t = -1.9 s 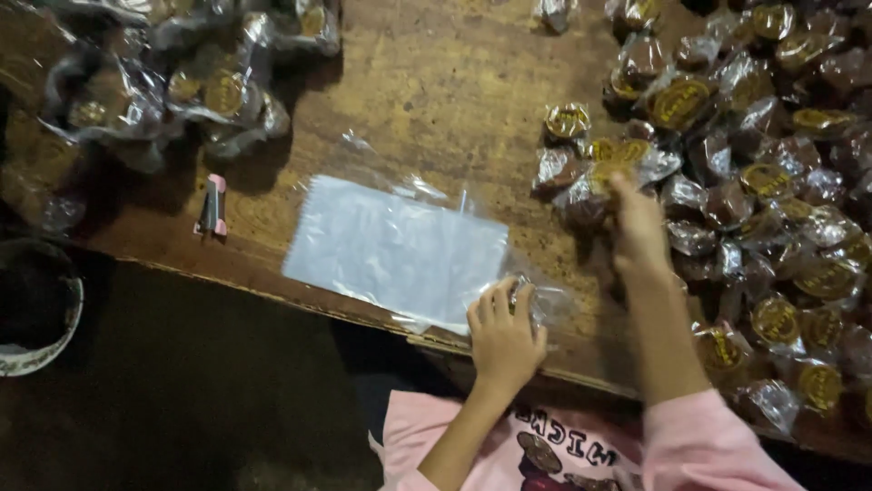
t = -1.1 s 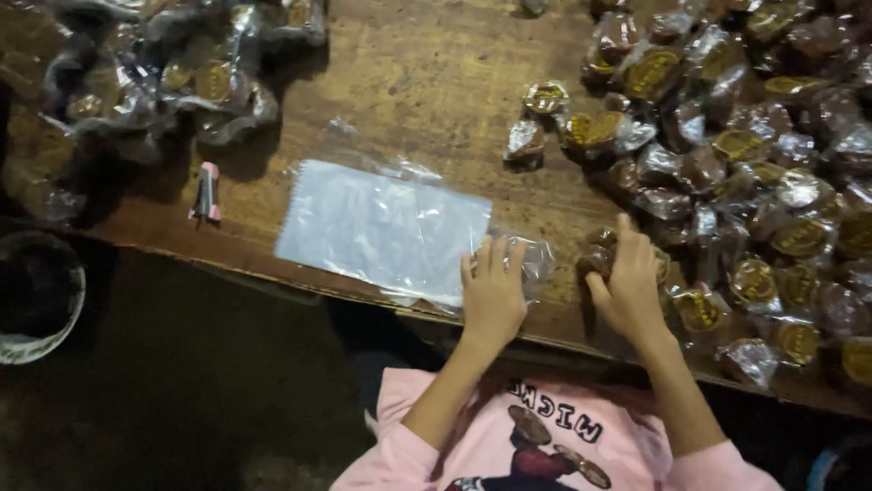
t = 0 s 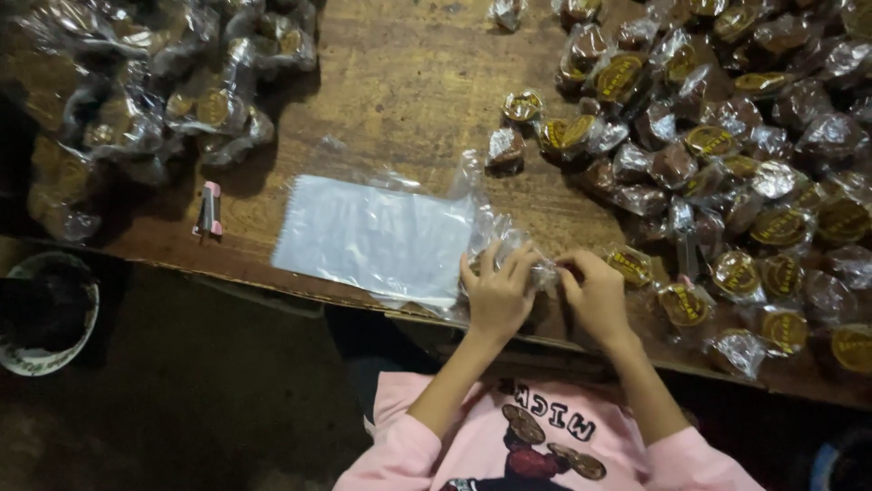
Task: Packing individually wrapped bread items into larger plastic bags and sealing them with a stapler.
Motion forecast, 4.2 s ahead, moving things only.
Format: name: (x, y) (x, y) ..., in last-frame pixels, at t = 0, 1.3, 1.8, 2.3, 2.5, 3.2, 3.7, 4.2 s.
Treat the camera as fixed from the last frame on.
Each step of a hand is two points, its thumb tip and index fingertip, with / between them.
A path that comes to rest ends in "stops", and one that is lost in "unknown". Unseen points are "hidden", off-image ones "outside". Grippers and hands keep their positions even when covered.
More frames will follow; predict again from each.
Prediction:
clear plastic bag: (504, 239) (522, 245) (536, 248) (530, 246) (529, 247) (520, 244) (510, 239) (512, 231)
wrapped bread with gold label: hidden hidden hidden (495, 258) (494, 255) (488, 243) (483, 231) (488, 240)
wrapped bread with gold label: (544, 274) (542, 233) (535, 234) (537, 233) (536, 233) (531, 226) (525, 217) (525, 217)
wrapped bread with gold label: (628, 265) (628, 265) (628, 265) (671, 255) (654, 230) (631, 231) (602, 288) (538, 254)
left hand: (529, 283)/(537, 260) (539, 244)/(537, 211) (570, 293)/(553, 234) (540, 294)/(555, 251) (540, 293)/(554, 250) (531, 279)/(548, 243) (519, 296)/(524, 251) (512, 295)/(511, 274)
right hand: (558, 271)/(554, 264) (539, 271)/(546, 243) (724, 264)/(769, 248) (641, 244)/(677, 244) (627, 230)/(663, 223) (603, 234)/(638, 222) (592, 312)/(605, 277) (521, 259)/(543, 250)

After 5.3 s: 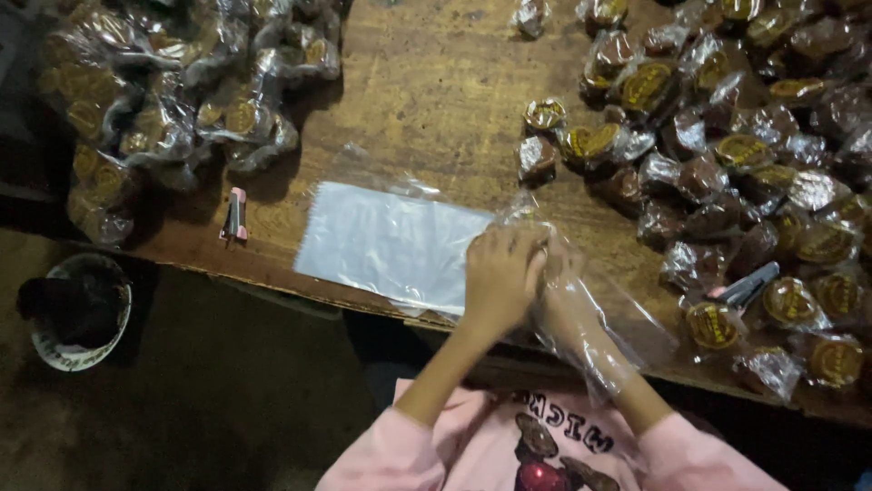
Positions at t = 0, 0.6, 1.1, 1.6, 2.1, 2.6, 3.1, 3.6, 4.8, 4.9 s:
clear plastic bag: (565, 286) (541, 247) (526, 240) (516, 242) (522, 252) (515, 248) (519, 248) (525, 255) (530, 266) (539, 274)
wrapped bread with gold label: hidden (478, 216) (468, 203) (468, 203) (468, 203) (468, 203) (468, 203) (468, 203) (461, 227) (462, 230)
wrapped bread with gold label: hidden (518, 198) (509, 183) (509, 183) (509, 183) (509, 183) (509, 183) (509, 183) (502, 207) (502, 209)
wrapped bread with gold label: hidden hidden (511, 222) (511, 222) (511, 222) (511, 222) (511, 222) (511, 222) (510, 240) (514, 242)
wrapped bread with gold label: hidden (692, 171) (694, 170) (635, 213) (592, 315) (549, 284) (525, 268) (516, 263) (523, 277) (519, 281)
wrapped bread with gold label: hidden hidden hidden hidden (648, 232) (648, 232) (648, 232) (648, 232) (647, 232) (692, 239)
left hand: (546, 256)/(539, 239) (526, 245)/(533, 202) (557, 287)/(548, 279) (580, 304)/(546, 288) (566, 308)/(564, 310) (539, 327)/(535, 324) (539, 347)/(525, 333) (547, 350)/(537, 353) (524, 268)/(519, 234) (525, 268)/(520, 232)
right hand: (519, 293)/(526, 237) (632, 265)/(655, 248) (700, 152)/(711, 152) (605, 230)/(650, 181) (565, 326)/(569, 292) (542, 291)/(548, 282) (545, 291)/(542, 276) (515, 291)/(514, 250) (606, 249)/(643, 227) (672, 228)/(706, 231)

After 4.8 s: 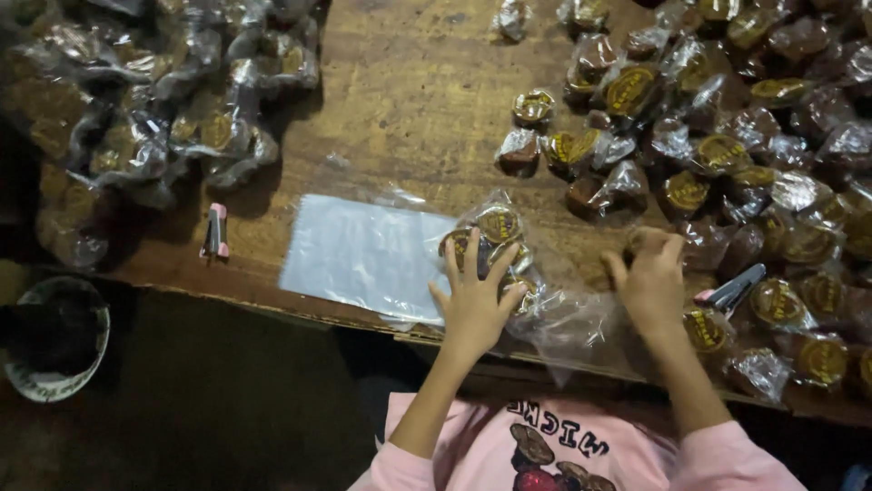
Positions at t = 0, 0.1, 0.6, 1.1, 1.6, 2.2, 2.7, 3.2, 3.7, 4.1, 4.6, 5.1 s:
clear plastic bag: (529, 284) (538, 291) (541, 297) (545, 295) (535, 290) (542, 278) (539, 270) (541, 283) (544, 287) (555, 284) (612, 309) (574, 313)
wrapped bread with gold label: (458, 247) (459, 250) (462, 250) (466, 255) (473, 269) (473, 269) (473, 269) (473, 269) (463, 253) (463, 271) hidden hidden
wrapped bread with gold label: (508, 259) (512, 261) (515, 263) (518, 265) (523, 268) (523, 268) (523, 268) hidden hidden hidden hidden hidden
wrapped bread with gold label: (522, 293) (518, 298) (519, 301) (521, 300) (509, 302) (546, 299) (535, 296) (532, 298) (529, 300) hidden hidden hidden
wrapped bread with gold label: (646, 245) (690, 251) (753, 250) (641, 227) (644, 271) (601, 286) (568, 267) (564, 271) (551, 273) (552, 271) hidden hidden
left hand: (523, 286)/(516, 252) (524, 286)/(517, 248) (525, 288)/(519, 250) (529, 289)/(517, 252) (616, 391)/(582, 292) (633, 339)/(638, 297) (636, 332)/(642, 300) (579, 288)/(585, 262) (538, 297)/(543, 260) (549, 299)/(544, 261) (609, 312)/(613, 288) (598, 246)/(589, 245)
right hand: (605, 263)/(642, 241) (670, 240)/(704, 243) (762, 233)/(752, 231) (614, 224)/(668, 213) (633, 276)/(679, 240) (612, 307)/(616, 293) (599, 309)/(607, 293) (577, 317)/(589, 298) (523, 331)/(542, 318) (695, 299)/(607, 292) (746, 246)/(731, 227) (587, 323)/(584, 317)

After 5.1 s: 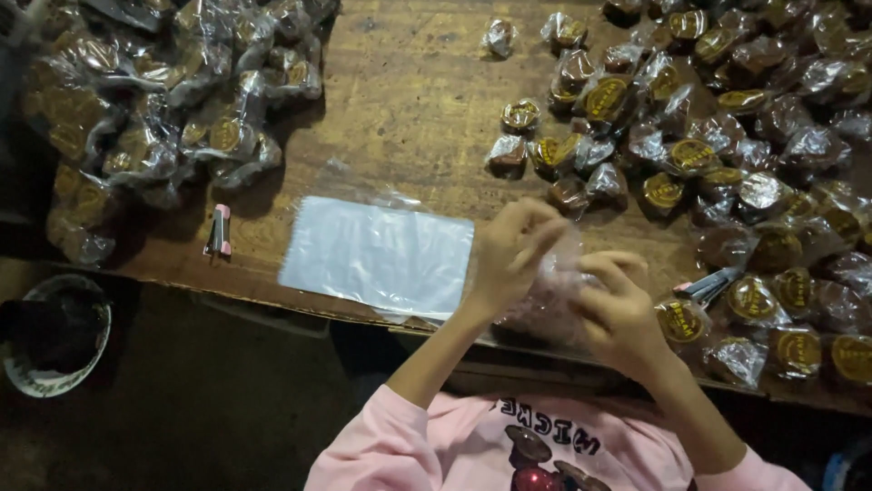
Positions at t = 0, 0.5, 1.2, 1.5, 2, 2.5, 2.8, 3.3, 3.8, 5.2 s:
clear plastic bag: (552, 289) (577, 308) (564, 300) (561, 290) (534, 283) (554, 290) (553, 290) (576, 286) (368, 33) hidden
pink and metal stapler: (708, 286) (708, 286) (708, 286) (708, 286) (709, 279) (638, 226) (588, 215) (618, 236) (644, 291) hidden
left hand: (571, 224)/(564, 225) (580, 291)/(576, 279) (572, 271)/(565, 266) (571, 229)/(560, 207) (530, 232)/(529, 237) (561, 243)/(558, 236) (559, 246)/(545, 228) (605, 284)/(584, 234) (323, 72)/(346, 64) (538, 292)/(499, 289)
right hand: (565, 301)/(561, 294) (587, 299)/(602, 273) (586, 295)/(595, 246) (584, 245)/(578, 273) (696, 272)/(763, 286) (643, 200)/(640, 209) (567, 201)/(568, 226) (638, 213)/(635, 187) (596, 296)/(620, 297) (679, 231)/(702, 227)

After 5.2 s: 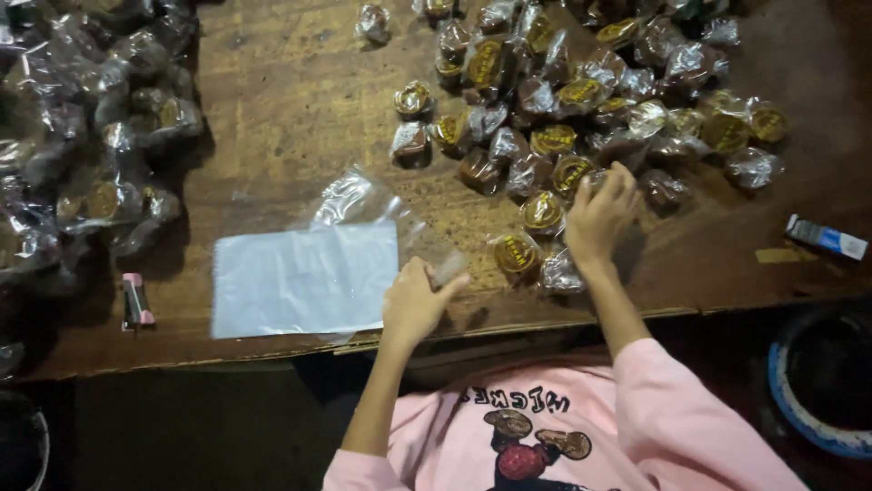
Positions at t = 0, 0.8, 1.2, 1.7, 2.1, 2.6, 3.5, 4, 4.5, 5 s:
clear plastic bag: (384, 225) (428, 276) (437, 275) (414, 263) (442, 264) (436, 260) (430, 263) (436, 261) (443, 270) (422, 240)
wrapped bread with gold label: (515, 254) (491, 268) (524, 281) (479, 309) (457, 282) hidden hidden hidden hidden hidden
wrapped bread with gold label: hidden (580, 233) (580, 233) (580, 233) (580, 233) (563, 249) (490, 296) (456, 293) (410, 272) (393, 230)
wrapped bread with gold label: (542, 211) (542, 211) (542, 211) (542, 211) (542, 211) (542, 211) (542, 211) (542, 211) (542, 211) (503, 241)
left hand: (467, 278)/(433, 283) (453, 285)/(436, 275) (436, 269)/(428, 272) (446, 293)/(445, 292) (463, 317)/(466, 291) (466, 297)/(449, 271) (435, 293)/(429, 251) (457, 274)/(464, 252) (481, 293)/(468, 255) (447, 277)/(428, 250)
right hand: (586, 181)/(605, 171) (481, 282)/(501, 255) (507, 291)/(535, 265) (498, 316)/(464, 280) (458, 302)/(446, 266) (547, 258)/(588, 224) (503, 321)/(488, 282) (469, 311)/(462, 279) (489, 269)/(485, 252) (510, 252)/(535, 235)

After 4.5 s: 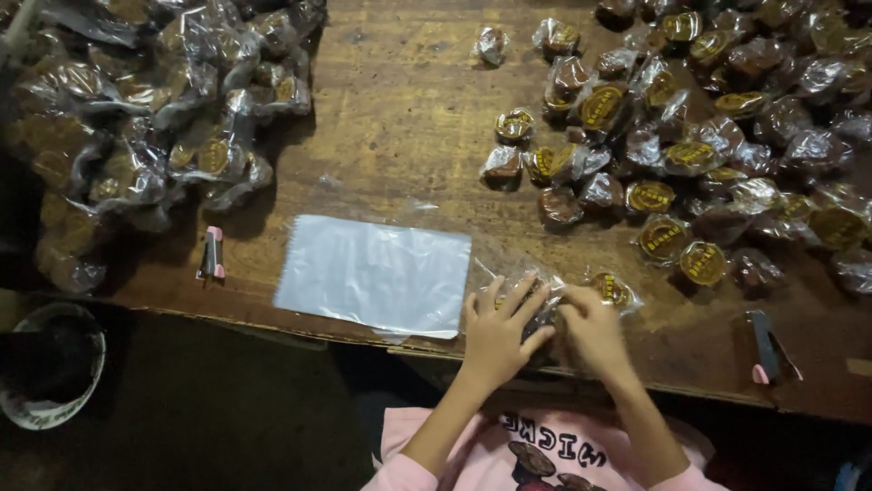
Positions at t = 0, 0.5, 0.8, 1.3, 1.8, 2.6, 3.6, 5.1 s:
clear plastic bag: (515, 297) (500, 262) (496, 263) (499, 261) (500, 262) (538, 283) (548, 300) (517, 268)
wrapped bread with gold label: hidden hidden hidden hidden (484, 279) (484, 279) (473, 261) (464, 230)
wrapped bread with gold label: (529, 300) (519, 255) (528, 252) (546, 229) (516, 225) (516, 225) (521, 227) (496, 211)
wrapped bread with gold label: (609, 289) (615, 288) (590, 216) (575, 232) (527, 309) (491, 246) hidden (498, 253)
wrapped bread with gold label: (702, 263) (702, 263) (702, 263) (702, 263) (702, 263) (702, 263) (703, 254) (553, 308)
left hand: (552, 330)/(548, 289) (513, 304)/(506, 273) (483, 302)/(491, 248) (488, 317)/(491, 261) (495, 326)/(494, 313) (544, 379)/(539, 387) (542, 311)/(536, 248) (544, 336)/(546, 332)
right hand: (560, 307)/(558, 289) (589, 296)/(616, 286) (548, 228)/(574, 222) (550, 258)/(569, 213) (529, 298)/(513, 295) (517, 274)/(490, 227) (695, 256)/(699, 259) (575, 302)/(559, 295)

